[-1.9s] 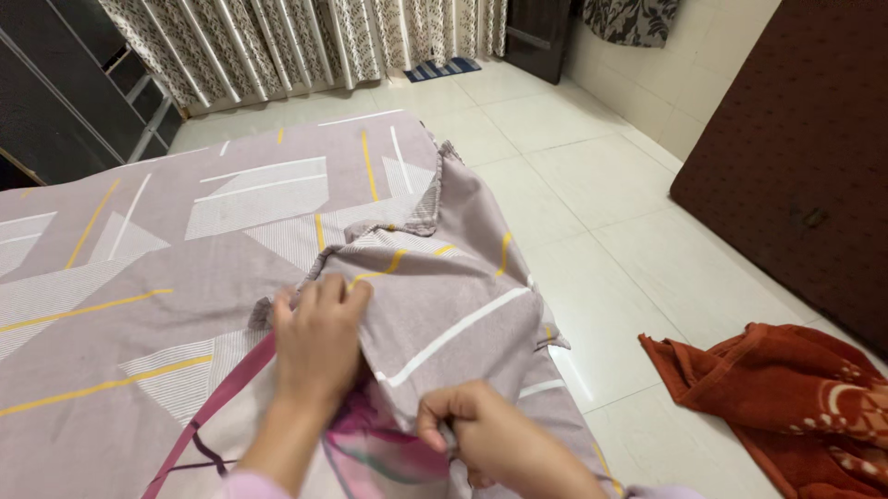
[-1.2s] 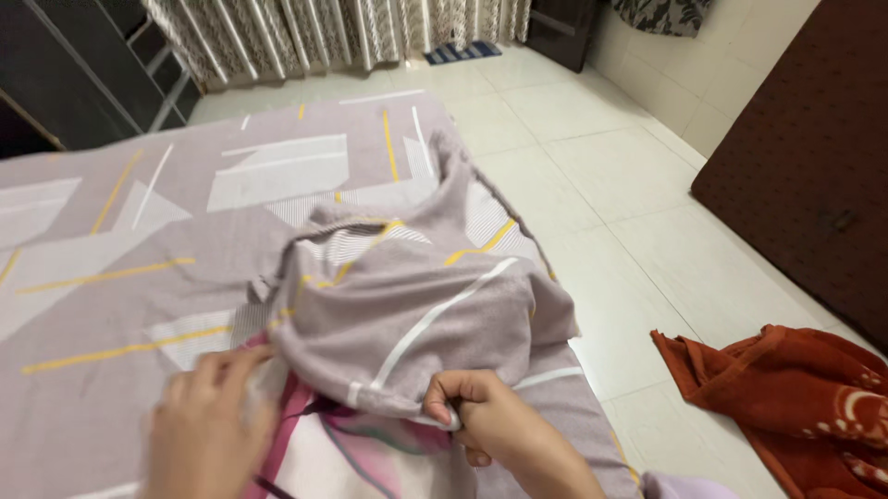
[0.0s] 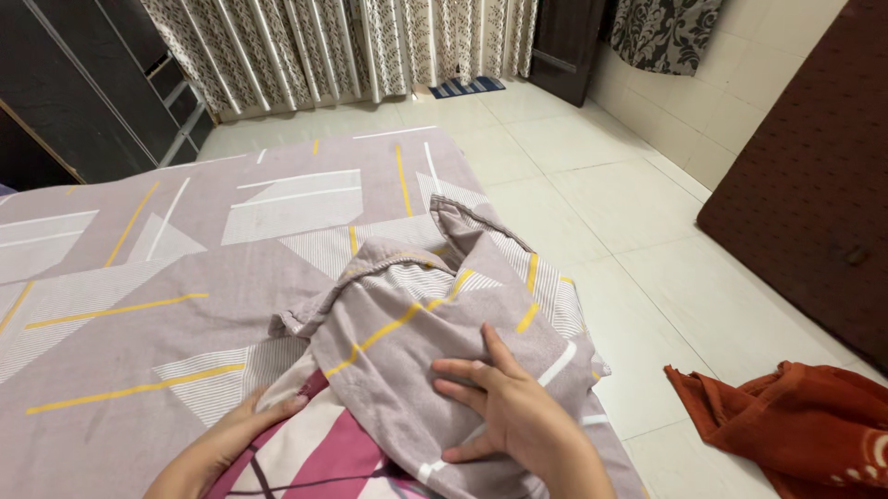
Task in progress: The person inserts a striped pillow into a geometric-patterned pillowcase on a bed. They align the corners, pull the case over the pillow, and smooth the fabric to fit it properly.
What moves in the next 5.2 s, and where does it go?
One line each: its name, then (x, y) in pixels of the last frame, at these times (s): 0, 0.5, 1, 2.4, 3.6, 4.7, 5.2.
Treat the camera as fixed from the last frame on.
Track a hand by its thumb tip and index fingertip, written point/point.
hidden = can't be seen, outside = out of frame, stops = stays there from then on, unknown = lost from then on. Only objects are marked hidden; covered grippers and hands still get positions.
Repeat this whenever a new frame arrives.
pink and white striped pillow: (319, 450) (242, 398) outside (435, 387) (380, 450) (383, 433) (383, 433)
mauve geometric-patterned pillowcase: (437, 347) (372, 268) (283, 45) (407, 262) (414, 296) (412, 285) (418, 279)
left hand: (293, 401)/(271, 396) (166, 320)/(126, 309) (356, 23)/outside (427, 362)/(419, 294) (333, 375)/(332, 292) (353, 281)/(355, 271) (330, 267)/(332, 263)
right hand: (473, 364)/(480, 332) (407, 376)/(368, 340) (621, 243)/(537, 135) (556, 345)/(538, 323) (473, 387)/(476, 349) (508, 317)/(480, 275) (485, 313)/(461, 253)

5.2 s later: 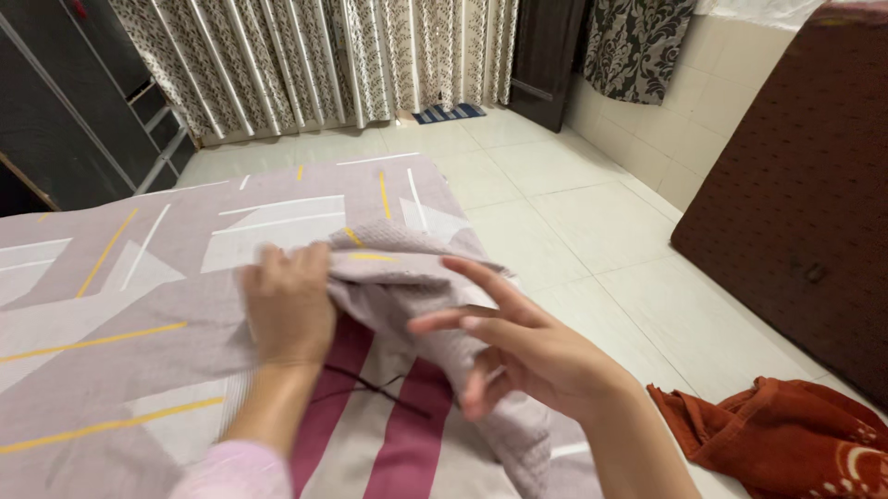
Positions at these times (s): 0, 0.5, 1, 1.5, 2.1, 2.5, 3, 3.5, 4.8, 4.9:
pink and white striped pillow: (377, 423) (377, 423) (377, 423) (377, 423) (377, 423) (377, 423) (382, 494) outside (173, 425) (171, 453)
mauve geometric-patterned pillowcase: (409, 291) (389, 303) (414, 304) (400, 303) (369, 320) (381, 333) (401, 338) outside (109, 314) (82, 341)
left hand: (322, 282)/(324, 277) (338, 388)/(326, 334) (322, 317)/(308, 305) (341, 321)/(335, 308) (301, 442)/(304, 391) outside (288, 412)/(294, 427) outside (137, 379)/(128, 358) (129, 453)/(121, 419)
right hand: (475, 324)/(451, 266) (471, 324)/(442, 268) (509, 316)/(479, 290) (490, 317)/(479, 294) (425, 329)/(439, 342) (429, 346)/(423, 332) (456, 370)/(464, 331) (443, 355)/(385, 306) (295, 408)/(296, 386) (294, 401)/(296, 383)

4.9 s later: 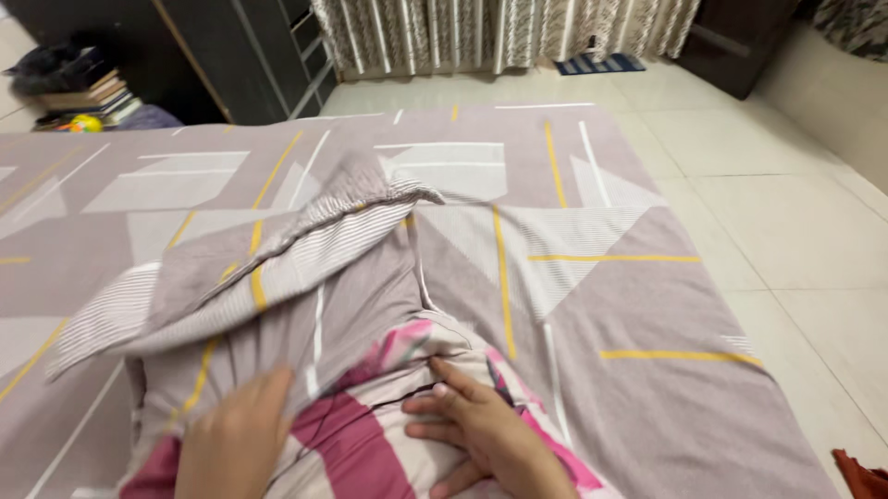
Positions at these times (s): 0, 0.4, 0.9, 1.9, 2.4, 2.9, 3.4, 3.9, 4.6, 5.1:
pink and white striped pillow: (347, 437) outside (377, 488) (297, 430) (327, 484) (312, 476) (331, 482) (298, 478) (297, 461) (283, 432)
mauve geometric-patterned pillowcase: (271, 284) (279, 310) (274, 333) (266, 344) (266, 344) (255, 330) (286, 332) (263, 325) (286, 317) (275, 294)
left hand: (292, 402)/(290, 367) (135, 437)/(135, 425) outside outside/(344, 489) outside (467, 418)/(481, 377) (466, 419)/(468, 402) (411, 389)/(348, 363) (411, 367)/(375, 330) (400, 295)/(369, 276)
right hand: (448, 397)/(442, 372) (427, 437)/(441, 386) (446, 442)/(435, 416) (463, 417)/(418, 342) (573, 398)/(538, 323) (564, 387)/(536, 321) (480, 439)/(435, 385) (461, 438)/(439, 421) outside (508, 469)/(473, 443)

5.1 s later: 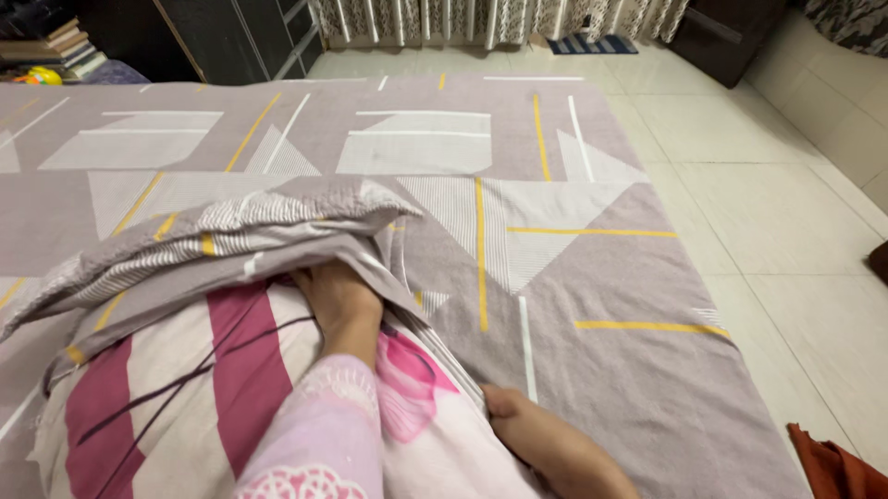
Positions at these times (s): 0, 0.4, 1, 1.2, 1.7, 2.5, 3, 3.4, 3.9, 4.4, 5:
pink and white striped pillow: (236, 395) (251, 425) (230, 457) (271, 423) (198, 482) (303, 493) (322, 447) (344, 440) (437, 440) (399, 475) (385, 468)
mauve geometric-patterned pillowcase: (229, 249) (244, 266) (236, 260) (236, 260) (236, 260) (203, 284) (228, 266) (234, 264) (229, 319) (201, 347) (152, 383)
left hand: (370, 257)/(337, 236) (406, 388)/(372, 336) (330, 487)/(326, 436) outside/(250, 454) (227, 429)/(203, 395) outside (206, 330)/(187, 313) (206, 332)/(194, 311) (241, 454)/(217, 422) outside outside/(208, 490)
right hand: (475, 433)/(440, 408) (490, 457)/(470, 442) (343, 415)/(306, 351) (199, 497)/(203, 386) (245, 384)/(268, 307) (246, 419)/(244, 344) (246, 417)/(238, 346) (242, 444)/(239, 346) (246, 381)/(251, 364) (236, 438)/(232, 399) (412, 402)/(428, 338)

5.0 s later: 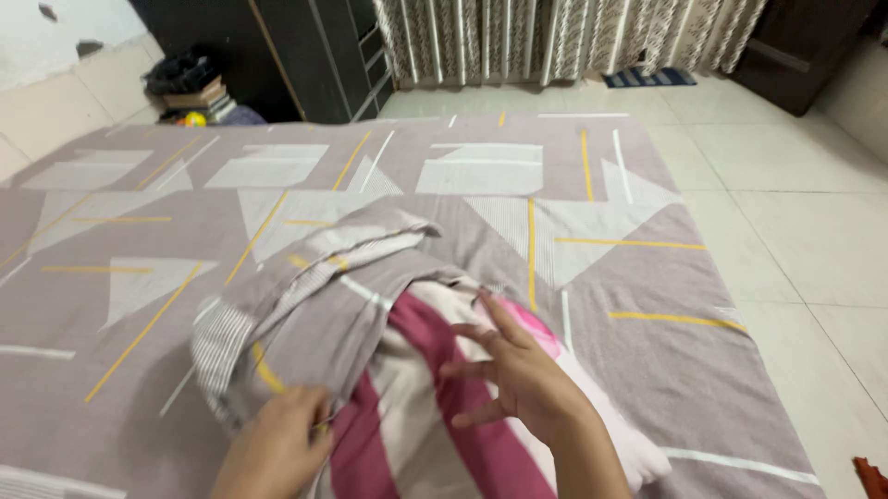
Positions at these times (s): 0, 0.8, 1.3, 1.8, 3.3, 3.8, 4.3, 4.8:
pink and white striped pillow: (451, 395) (478, 390) (444, 393) (443, 405) (571, 334) (649, 393) (603, 408) (610, 426)
mauve geometric-patterned pillowcase: (312, 305) (340, 295) (405, 275) (395, 282) (469, 242) (532, 233) (519, 261) (529, 286)
left hand: (332, 429)/(326, 397) (465, 315)/(459, 319) (514, 350)/(518, 343) (306, 421)/(309, 403) (543, 286)/(544, 244) (596, 373)/(598, 330) (551, 384)/(559, 359) (467, 454)/(480, 416)
right hand: (480, 329)/(489, 296) (600, 334)/(590, 280) (585, 285)/(573, 246) (439, 324)/(444, 287) (619, 361)/(604, 321) (655, 349)/(660, 328) (656, 274)/(660, 228) (633, 325)/(660, 314)

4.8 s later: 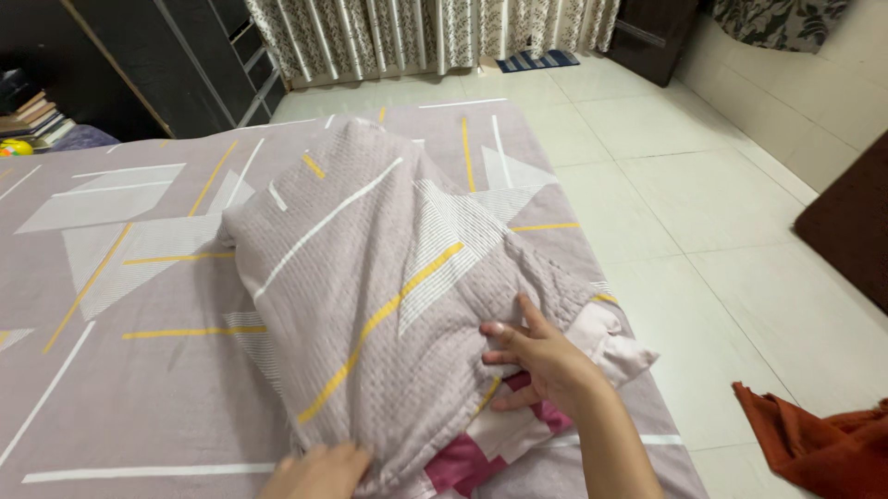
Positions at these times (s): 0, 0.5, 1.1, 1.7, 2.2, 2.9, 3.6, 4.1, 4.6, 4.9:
pink and white striped pillow: (493, 430) (573, 408) (508, 435) (56, 463) (248, 403) (283, 432) (276, 458) (274, 456) (309, 458) outside
mauve geometric-patterned pillowcase: (388, 305) (380, 306) (408, 297) outside (141, 311) (172, 308) (167, 323) (186, 319) (188, 341) (175, 349)
left hand: (360, 494)/(373, 447) (544, 395)/(543, 392) (310, 314)/(324, 324) (140, 75)/(134, 54) (233, 339)/(238, 307) (260, 370)/(245, 345) (345, 345)/(335, 331) (109, 448)/(96, 434) outside outside
right hand: (498, 324)/(530, 304) (585, 266)/(596, 226) (519, 339)/(523, 298) (430, 364)/(418, 303) (349, 422)/(308, 336) (352, 418)/(361, 373) (360, 450)/(371, 382) (375, 449)/(365, 385) (377, 425)/(353, 380) (250, 490)/(213, 404)

